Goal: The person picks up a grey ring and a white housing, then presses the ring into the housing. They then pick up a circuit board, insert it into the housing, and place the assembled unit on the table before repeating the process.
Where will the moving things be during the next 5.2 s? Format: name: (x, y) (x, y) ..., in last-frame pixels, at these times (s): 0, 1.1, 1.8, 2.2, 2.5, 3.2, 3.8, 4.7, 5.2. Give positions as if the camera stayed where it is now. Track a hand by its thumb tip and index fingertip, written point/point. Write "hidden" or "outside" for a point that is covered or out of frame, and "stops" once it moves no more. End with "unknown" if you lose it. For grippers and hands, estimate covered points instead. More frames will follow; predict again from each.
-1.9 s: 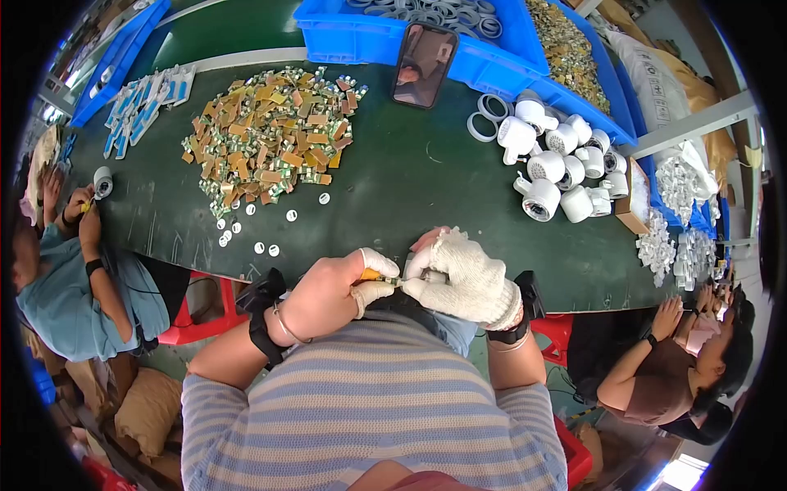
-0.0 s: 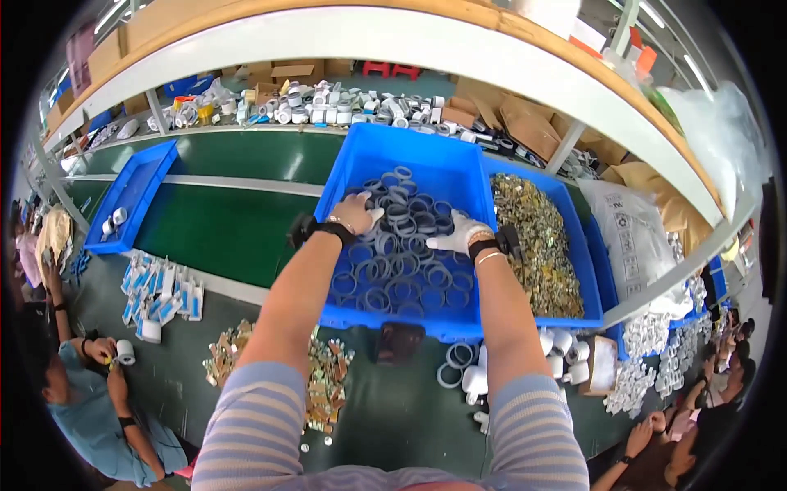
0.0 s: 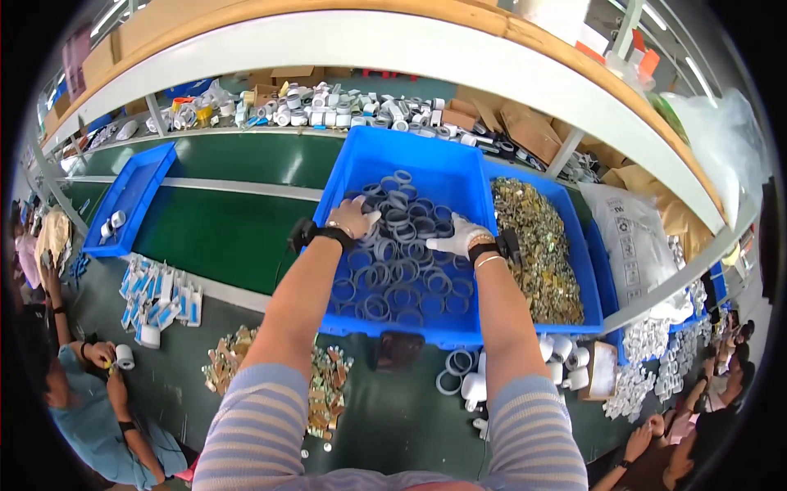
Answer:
bunch of grey rings: (403, 222) (401, 262) (435, 415) (405, 417) (405, 417) (405, 417) hidden hidden hidden
bunch of grey rings: hidden hidden hidden (396, 305) (396, 305) (391, 296) (432, 394) (415, 400) (415, 400)
bunch of grey rings: hidden hidden hidden hidden hidden (391, 209) (391, 209) (395, 220) (392, 274)
left hand: (374, 215)/(360, 195) (406, 234)/(398, 237) (436, 426)/(429, 394) (387, 405)/(397, 386) (361, 291)/(345, 262) (408, 261)/(403, 267) (446, 399)/(439, 388) (397, 229)/(374, 213) (393, 268)/(387, 261)
right hand: (426, 246)/(454, 212) (399, 255)/(401, 239) (433, 443)/(446, 404) (444, 394)/(449, 361) (438, 324)/(446, 290) (381, 283)/(376, 269) (425, 408)/(432, 366) (403, 258)/(408, 213) (379, 292)/(386, 272)

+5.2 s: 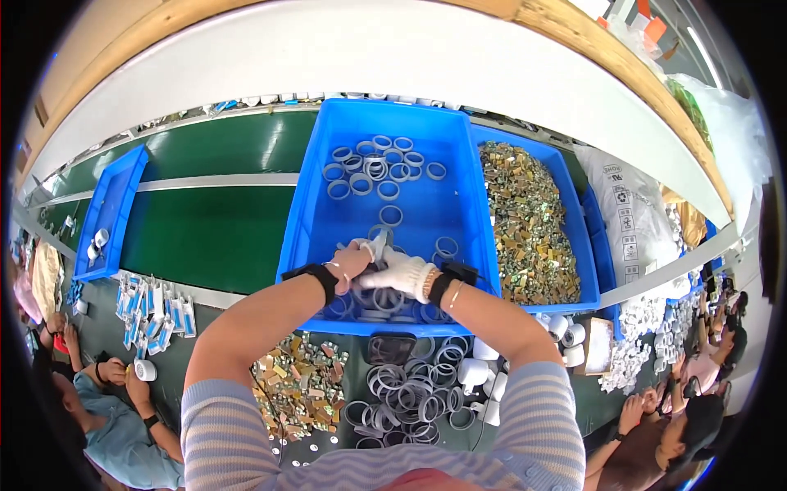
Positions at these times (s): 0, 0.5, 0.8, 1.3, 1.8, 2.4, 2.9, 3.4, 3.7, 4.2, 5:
bunch of grey rings: (379, 260) (425, 262) (445, 380) (425, 390) (425, 390) (425, 390) hidden hidden hidden hidden hidden
white housing: hidden hidden hidden (517, 428) (467, 471) (285, 486) (282, 479) (280, 474) (282, 479) (286, 486) outside
left hand: (379, 254)/(373, 244) (425, 277)/(424, 251) (445, 378)/(441, 355) (352, 472)/(341, 443) outside/(341, 489) outside/(288, 475) outside (266, 472)/(275, 468) (269, 457)/(278, 453) (274, 477)/(272, 470) outside/(350, 490)
right hand: (366, 287)/(372, 259) (405, 318)/(404, 271) (433, 409)/(434, 373) (503, 414)/(509, 392) (459, 480)/(475, 461) (483, 485)/(485, 481) outside (440, 490)/(441, 484) (425, 479)/(428, 472) (464, 465)/(463, 463) (404, 474)/(402, 475)

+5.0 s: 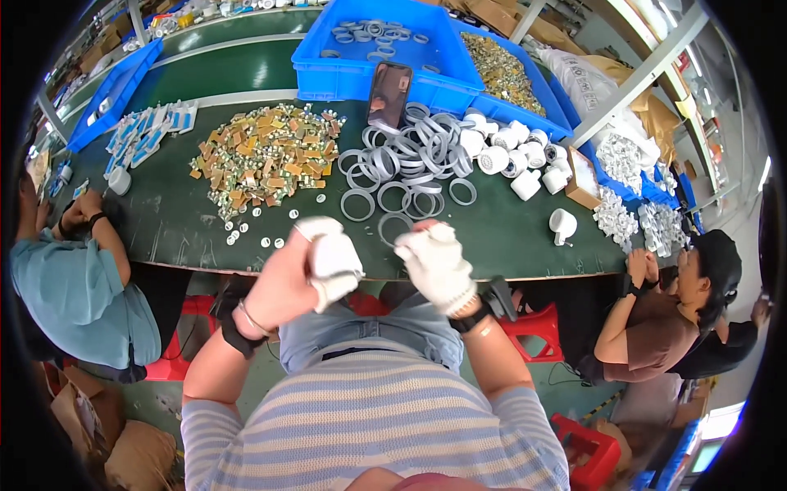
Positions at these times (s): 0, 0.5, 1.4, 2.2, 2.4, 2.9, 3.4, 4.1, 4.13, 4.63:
white housing: (333, 257) (371, 252) (411, 244) (387, 237) (386, 241) (391, 247) (406, 256) (455, 201) (456, 201) (452, 219)
grey ring: (396, 230) (405, 233) (451, 218) (397, 241) (399, 245) (398, 241) (406, 265) (459, 217) (460, 217) (452, 223)
small circuit board: hidden hidden hidden hidden hidden hidden hidden (296, 204) (297, 203) (355, 227)
left hand: (348, 279)/(337, 226) (360, 277)/(387, 239) (418, 258)/(429, 218) (396, 276)/(374, 205) (397, 281)/(374, 207) (403, 279)/(389, 213) (415, 294)/(417, 237) (305, 210)/(299, 200) (304, 210)/(297, 200) (352, 232)/(348, 216)
right hand: (406, 254)/(404, 247) (431, 257)/(433, 219) (459, 244)/(461, 226) (422, 244)/(414, 234) (421, 250)/(413, 238) (411, 245)/(416, 218) (401, 256)/(409, 236) (461, 230)/(467, 221) (463, 231)/(469, 222) (430, 248)/(430, 235)

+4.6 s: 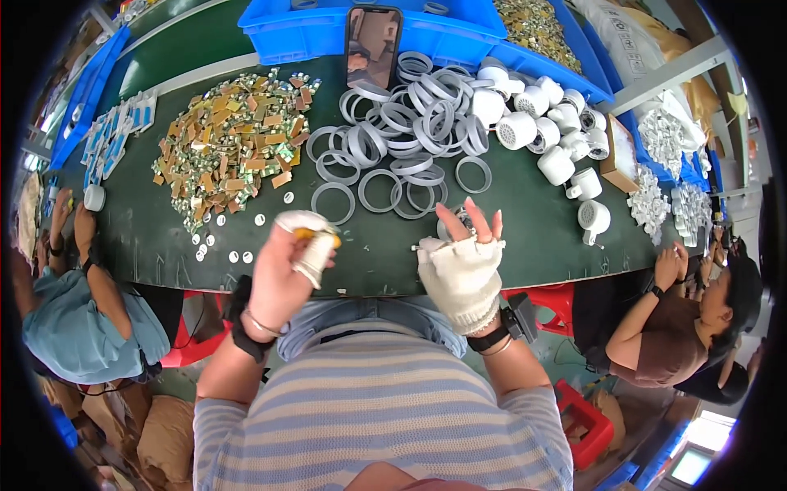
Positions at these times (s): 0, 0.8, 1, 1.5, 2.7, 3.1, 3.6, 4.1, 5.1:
white housing: (455, 228) (421, 264) (421, 264) hidden (104, 191) stops
small circuit board: (330, 238) (375, 277) (377, 278) hidden hidden hidden hidden hidden hidden
white housing: hidden hidden hidden hidden (382, 238) (332, 261) (364, 289) (365, 240) (369, 245)
grey ring: (473, 174) (473, 174) (473, 174) (473, 174) (473, 174) (466, 189) (409, 287) (378, 267) (376, 271)
left hand: (326, 245)/(320, 225) (377, 296)/(378, 271) (376, 294)/(377, 272) (370, 298)/(373, 280) (406, 295)/(363, 193) (320, 276)/(329, 211) (364, 320)/(392, 277) (328, 248)/(350, 203) (378, 311)/(349, 208)
right hand: (427, 256)/(427, 243) (404, 279)/(405, 277) (402, 284)/(406, 278) (383, 290)/(392, 282) (385, 286)/(398, 238) (473, 216)/(472, 203) (431, 282)/(424, 266) (403, 281)/(396, 263) (402, 285)/(397, 260)

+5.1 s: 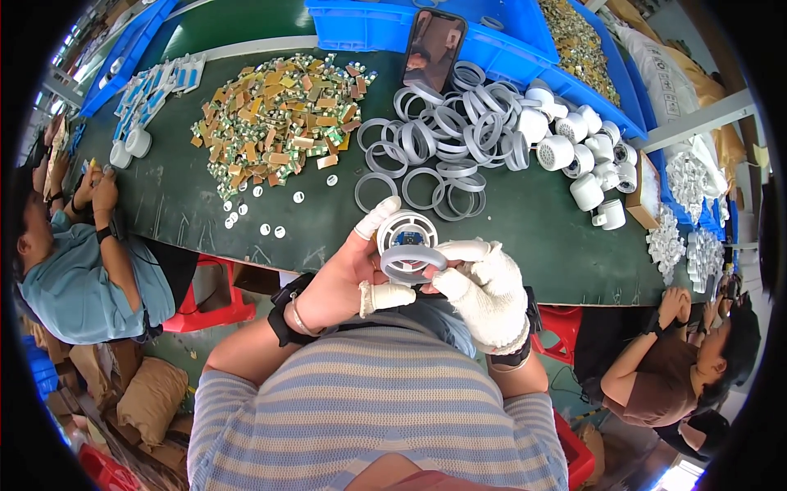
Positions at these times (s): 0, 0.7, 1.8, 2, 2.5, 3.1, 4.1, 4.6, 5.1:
white housing: (407, 237) (413, 282) (453, 257) (451, 291) (455, 298) (448, 297) (360, 246) (157, 144) (157, 144)
grey ring: (412, 263) (405, 289) (462, 263) hidden hidden hidden hidden hidden hidden
small circuit board: hidden hidden (398, 241) (416, 256) (418, 276) (415, 283) hidden hidden hidden
white housing: hidden hidden (589, 192) (589, 192) (589, 192) (589, 192) (589, 192) (593, 193) (486, 236)
left hand: (406, 303)/(392, 199) (424, 323)/(443, 264) (394, 237)/(405, 221) (409, 257)/(418, 238) (415, 291)/(421, 270) (414, 296)/(420, 280) (308, 251)/(304, 230) (227, 176)/(199, 140) (418, 306)/(422, 231)
right hand: (435, 280)/(433, 255) (403, 281)/(425, 237) (476, 256)/(478, 253) (446, 273)/(449, 266) (443, 286)/(448, 278) (441, 292)/(442, 284) (423, 293)/(434, 248) (573, 199)/(600, 185) (462, 262)/(499, 220)

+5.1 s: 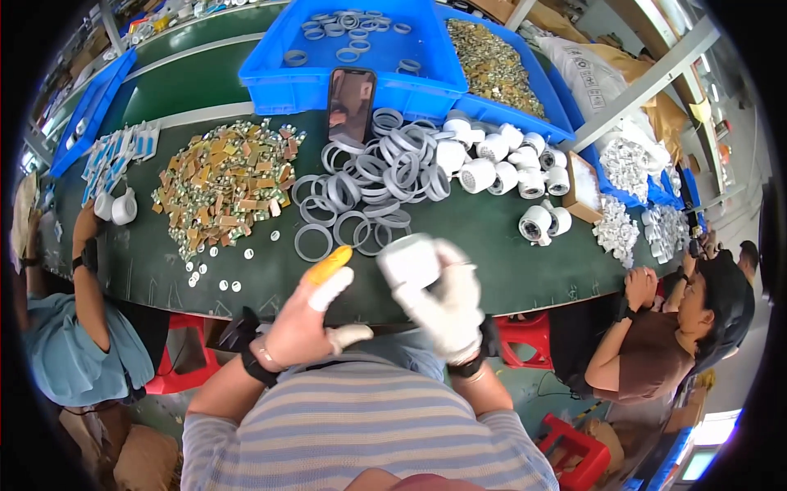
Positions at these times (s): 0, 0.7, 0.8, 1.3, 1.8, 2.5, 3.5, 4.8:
white housing: (408, 263) (311, 303) (330, 304) (324, 267) (332, 278) (334, 282) (389, 291) (379, 313)
grey ring: (373, 237) (399, 260) (382, 281) (372, 283) (340, 302) (347, 305) (401, 296) hidden
left hand: (366, 337)/(351, 268) (330, 331)/(328, 275) (338, 334)/(347, 286) (328, 297)/(326, 241) (351, 338)/(322, 247) (351, 339)/(324, 250) (331, 319)/(322, 261) (351, 305)/(350, 289)
right hand: (397, 290)/(425, 247) (409, 294)/(402, 284) (401, 313)/(389, 305) (399, 304)/(389, 289) (370, 315)/(366, 293) (375, 317)/(369, 298) (392, 271)/(396, 267) (378, 306)/(383, 302)

